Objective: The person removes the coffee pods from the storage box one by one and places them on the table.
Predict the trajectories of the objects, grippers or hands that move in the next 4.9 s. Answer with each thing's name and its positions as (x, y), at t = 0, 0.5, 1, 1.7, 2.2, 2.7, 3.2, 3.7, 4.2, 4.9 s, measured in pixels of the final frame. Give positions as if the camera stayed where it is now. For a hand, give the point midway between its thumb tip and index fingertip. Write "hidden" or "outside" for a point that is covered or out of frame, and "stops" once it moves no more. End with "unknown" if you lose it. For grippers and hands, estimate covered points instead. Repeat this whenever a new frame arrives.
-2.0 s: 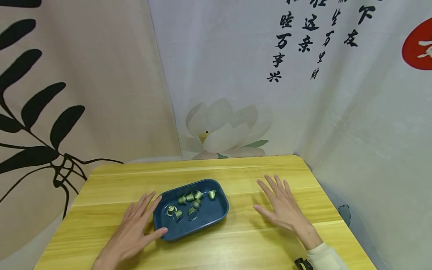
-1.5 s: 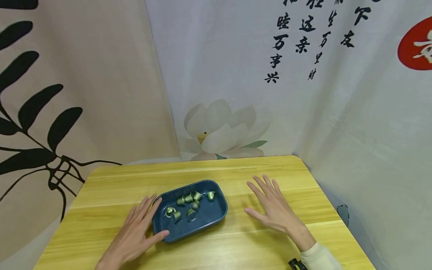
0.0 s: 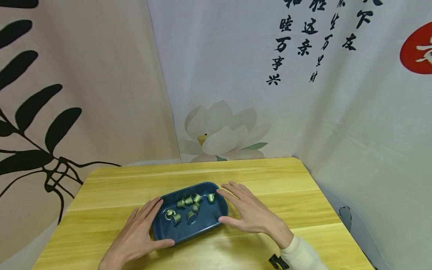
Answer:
green coffee pod: (191, 217) (191, 217) (191, 217) (191, 217) (190, 218) (190, 219) (192, 216) (194, 211) (201, 205) (220, 197)
right hand: (214, 204) (198, 206) (188, 210) (185, 219) (184, 218) (185, 216) (186, 213) (189, 207) (196, 202) (215, 196)

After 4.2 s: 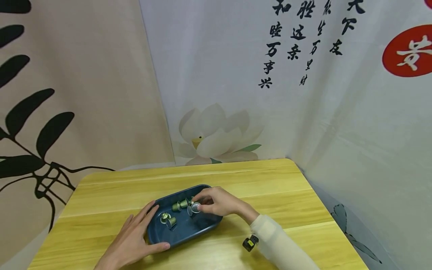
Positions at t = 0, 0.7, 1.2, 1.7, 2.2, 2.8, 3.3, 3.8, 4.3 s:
green coffee pod: (196, 208) (215, 200) (230, 197) (238, 197) (241, 197) (242, 197) (238, 198) stops
right hand: (191, 205) (210, 198) (224, 195) (231, 194) (234, 198) (235, 197) (232, 200) stops

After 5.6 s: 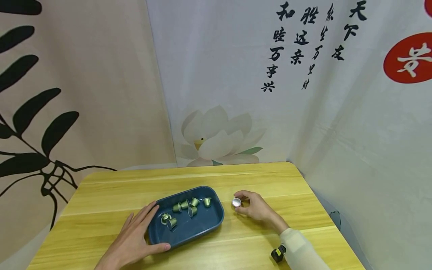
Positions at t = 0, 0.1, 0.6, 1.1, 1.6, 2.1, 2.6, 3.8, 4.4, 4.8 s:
right hand: (230, 203) (231, 202) (232, 200) (224, 192) (216, 193) (202, 195) (193, 202) (185, 210) (185, 212) (186, 215)

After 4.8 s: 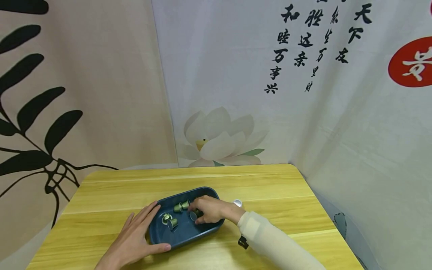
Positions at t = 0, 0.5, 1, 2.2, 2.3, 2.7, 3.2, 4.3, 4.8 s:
green coffee pod: (194, 214) (193, 216) (194, 215) (197, 211) (198, 209) (203, 207) (211, 202) (244, 195) (250, 196)
right hand: (187, 217) (188, 219) (187, 216) (191, 212) (192, 211) (197, 209) (205, 205) (236, 196) (243, 197)

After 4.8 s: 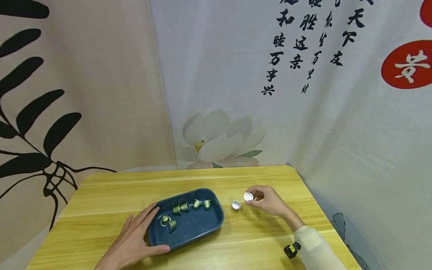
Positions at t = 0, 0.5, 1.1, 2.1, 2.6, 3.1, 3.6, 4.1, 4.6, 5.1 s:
green coffee pod: (248, 197) (247, 201) (246, 204) stops
right hand: (241, 199) (241, 203) (240, 206) (239, 207) (239, 206) (239, 206) (241, 206) (243, 200) (235, 197) (222, 197)

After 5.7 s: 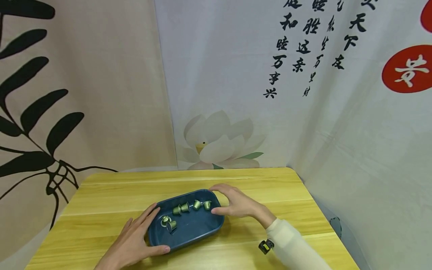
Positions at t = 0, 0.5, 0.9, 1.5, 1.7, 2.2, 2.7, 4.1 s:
green coffee pod: (172, 226) (172, 226) (172, 226) (172, 226) (172, 226) (172, 226) (174, 228) (186, 216)
right hand: (206, 199) (190, 207) (182, 212) (171, 221) (169, 223) (165, 229) (166, 231) (181, 216)

